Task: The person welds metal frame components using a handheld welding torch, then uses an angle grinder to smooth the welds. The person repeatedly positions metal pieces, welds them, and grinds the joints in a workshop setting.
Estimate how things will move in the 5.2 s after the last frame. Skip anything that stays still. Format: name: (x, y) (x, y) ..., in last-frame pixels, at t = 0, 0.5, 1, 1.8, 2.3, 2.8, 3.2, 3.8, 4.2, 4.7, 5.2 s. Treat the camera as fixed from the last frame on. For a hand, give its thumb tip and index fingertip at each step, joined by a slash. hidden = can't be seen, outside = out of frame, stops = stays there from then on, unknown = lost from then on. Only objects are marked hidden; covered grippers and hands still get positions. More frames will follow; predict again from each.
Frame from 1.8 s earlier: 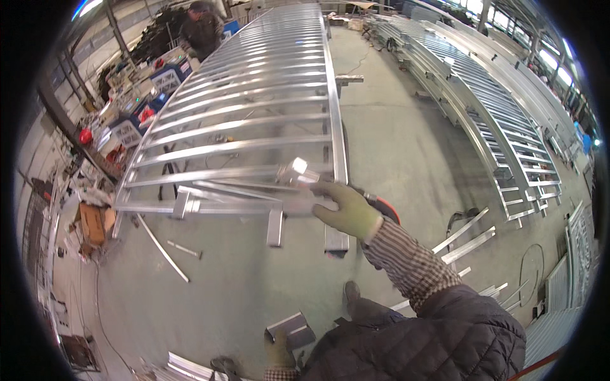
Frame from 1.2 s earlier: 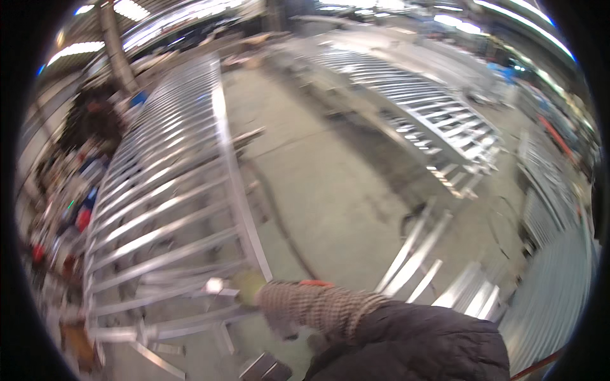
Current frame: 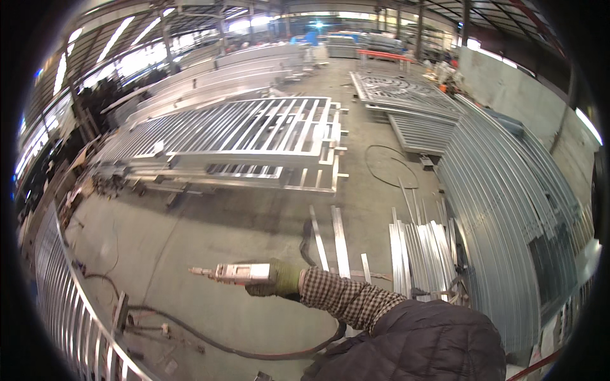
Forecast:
silver handheld welding torch: (238, 273) (236, 243) (206, 237) (142, 214) (130, 215) (108, 210) (106, 208) (94, 201) (98, 197) (93, 186) (68, 157)
short square metal tube: hidden hidden hidden (117, 254) (101, 249) (90, 245) (87, 240) (80, 227) (74, 216) (71, 209) (68, 204)
short square metal tube: hidden hidden hidden (122, 260) (103, 251) (91, 246) (88, 241) (81, 227) (74, 217) (71, 209) (69, 204)
left hand: (254, 345)/(249, 342) (210, 306)/(210, 305) (173, 268)/(176, 270) (116, 244)/(121, 248) (96, 248)/(102, 254) (85, 245)/(90, 251) (83, 239)/(87, 245) (77, 226)/(80, 231) (71, 215)/(74, 219) (69, 208)/(71, 212) (66, 203)/(68, 207)
right hand: (248, 290)/(236, 273) (241, 259)/(235, 238) (207, 246)/(209, 234) (138, 220)/(140, 213) (127, 219)/(131, 219) (106, 214)/(110, 211) (103, 212)/(107, 210) (92, 204)/(95, 202) (96, 200)/(99, 199) (90, 188)/(92, 188) (68, 160)/(69, 161)

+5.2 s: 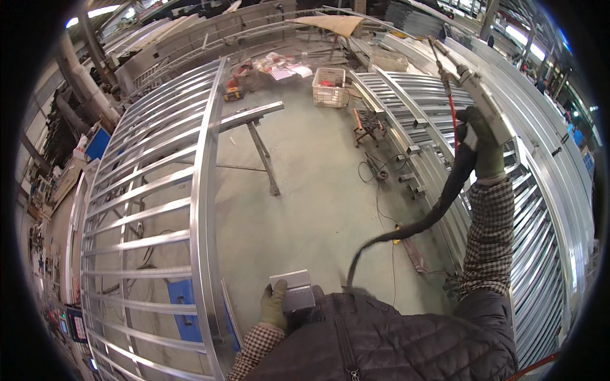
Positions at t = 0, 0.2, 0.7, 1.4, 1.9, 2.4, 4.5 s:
silver handheld welding torch: (481, 100) (443, 103) (365, 79) (304, 76) (289, 55) (265, 38) (222, 58)
short square metal tube: (291, 280) (291, 223) (289, 142) (281, 89) (281, 67) (247, 60) (188, 62)
short square metal tube: (296, 299) (294, 252) (294, 174) (290, 114) (291, 87) (255, 75) (238, 47)
left hand: (282, 281)/(283, 281) (283, 229)/(284, 234) (283, 158)/(284, 169) (280, 107)/(280, 117) (280, 83)/(279, 93) (245, 72)/(244, 80) (226, 53)/(231, 53)
right hand: (468, 113)/(462, 113) (432, 111)/(426, 114) (355, 85)/(354, 87) (301, 79)/(301, 78) (286, 58)/(287, 61) (261, 41)/(262, 43) (224, 59)/(224, 62)

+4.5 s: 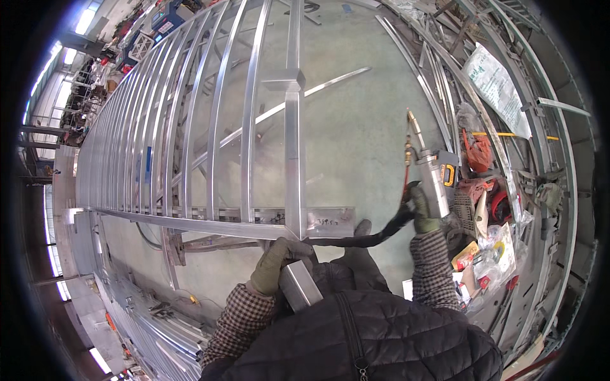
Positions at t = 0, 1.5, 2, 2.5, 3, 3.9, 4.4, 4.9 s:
silver handheld welding torch: (431, 181) (446, 102) (429, 62) (403, 41) (377, 65) (392, 87) (409, 88) (410, 90)
short square metal tube: (284, 82) (279, 78) (285, 26) (288, 58) stops
short square metal tube: (300, 287) hidden hidden (277, 56) (406, 164) (353, 167) (355, 162) (354, 163)
left hand: (287, 240)/(306, 252) (273, 90)/(268, 78) (282, 39)/(271, 39) (287, 41)/(273, 49) (368, 153)/(364, 165) (338, 159)/(333, 166) (339, 155)/(334, 161) (339, 156)/(334, 161)
right hand: (410, 191)/(408, 189) (439, 115)/(437, 96) (422, 74)/(419, 60) (401, 51)/(393, 42) (383, 84)/(360, 73) (399, 107)/(385, 104) (414, 110)/(407, 109) (416, 110)/(416, 110)

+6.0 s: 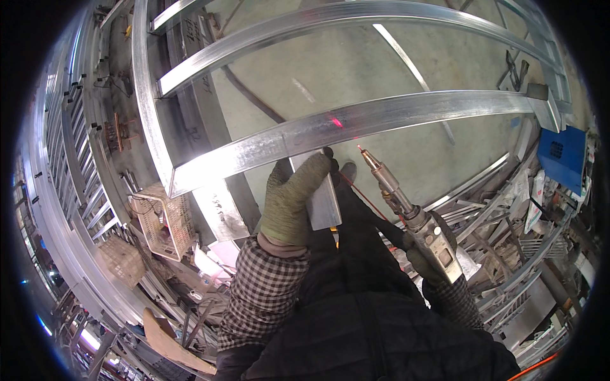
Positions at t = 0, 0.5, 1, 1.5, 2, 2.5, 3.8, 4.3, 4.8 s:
silver handheld welding torch: (431, 240) (422, 237) (419, 234) (401, 222) (397, 214) (395, 212) (452, 203) (509, 129) (448, 88)
short square metal tube: (318, 190) (316, 188) (312, 185) (311, 181) (309, 178) (306, 175) (301, 171) (319, 164) (326, 161)
left hand: (321, 159)/(325, 147) (319, 154)/(322, 140) (302, 141)/(312, 139) (292, 138)/(311, 138) (292, 133)/(313, 140) (288, 135)/(297, 129) (276, 135)/(302, 133) (326, 196)/(326, 178) (332, 193)/(321, 176)
right hand: (405, 251)/(412, 223) (401, 247)/(407, 217) (401, 244)/(403, 218) (388, 236)/(392, 197) (382, 229)/(389, 187) (384, 224)/(385, 189) (418, 221)/(431, 169) (495, 175)/(477, 84) (462, 133)/(404, 77)

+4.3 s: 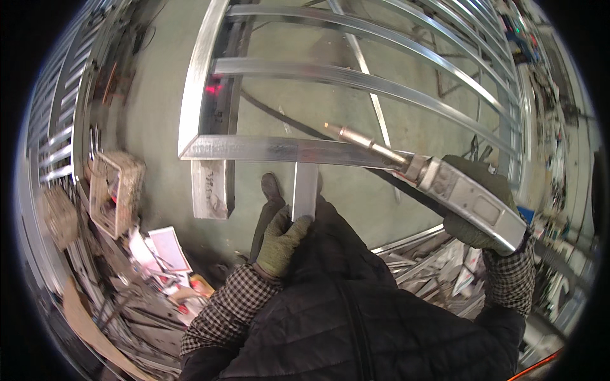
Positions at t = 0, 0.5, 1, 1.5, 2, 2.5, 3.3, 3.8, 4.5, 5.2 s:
silver handheld welding torch: (457, 195) (429, 167) (426, 165) (428, 165) (430, 165) (431, 167) (433, 170) (435, 171) (437, 173) (440, 178)
left hand: (306, 220)/(305, 206) (313, 218)/(301, 203) (315, 218)/(302, 203) (315, 217)/(303, 202) (310, 213)/(300, 198) (304, 207)/(300, 191) (305, 209)/(303, 194) (304, 207)/(300, 188) (302, 210)/(297, 190) (302, 212)/(299, 197)
right hand: (443, 220)/(446, 168) (428, 194)/(405, 153) (423, 195)/(402, 156) (425, 190)/(403, 158) (425, 188)/(401, 155) (427, 190)/(403, 155) (429, 190)/(407, 155) (432, 193)/(411, 158) (435, 187)/(412, 158) (439, 194)/(420, 161)

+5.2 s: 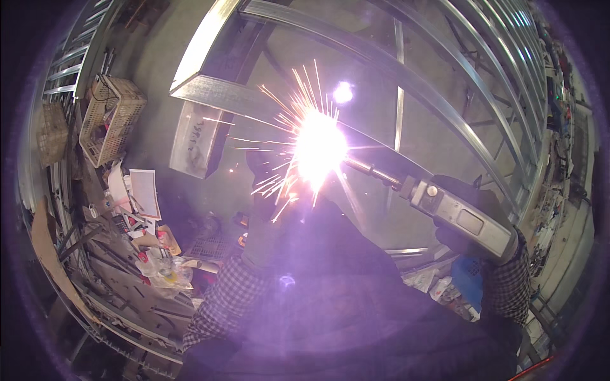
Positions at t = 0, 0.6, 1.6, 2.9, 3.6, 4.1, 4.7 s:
silver handheld welding torch: (454, 212) (431, 200) (273, 254) (104, 56) outside outside outside
left hand: (293, 199)/(293, 181) (295, 199)/(292, 187) (259, 248)/(266, 212) (128, 94)/(139, 79) outside outside outside
right hand: (448, 229)/(438, 187) (411, 224)/(414, 191) (248, 282)/(256, 218) (75, 73)/(86, 41) unknown

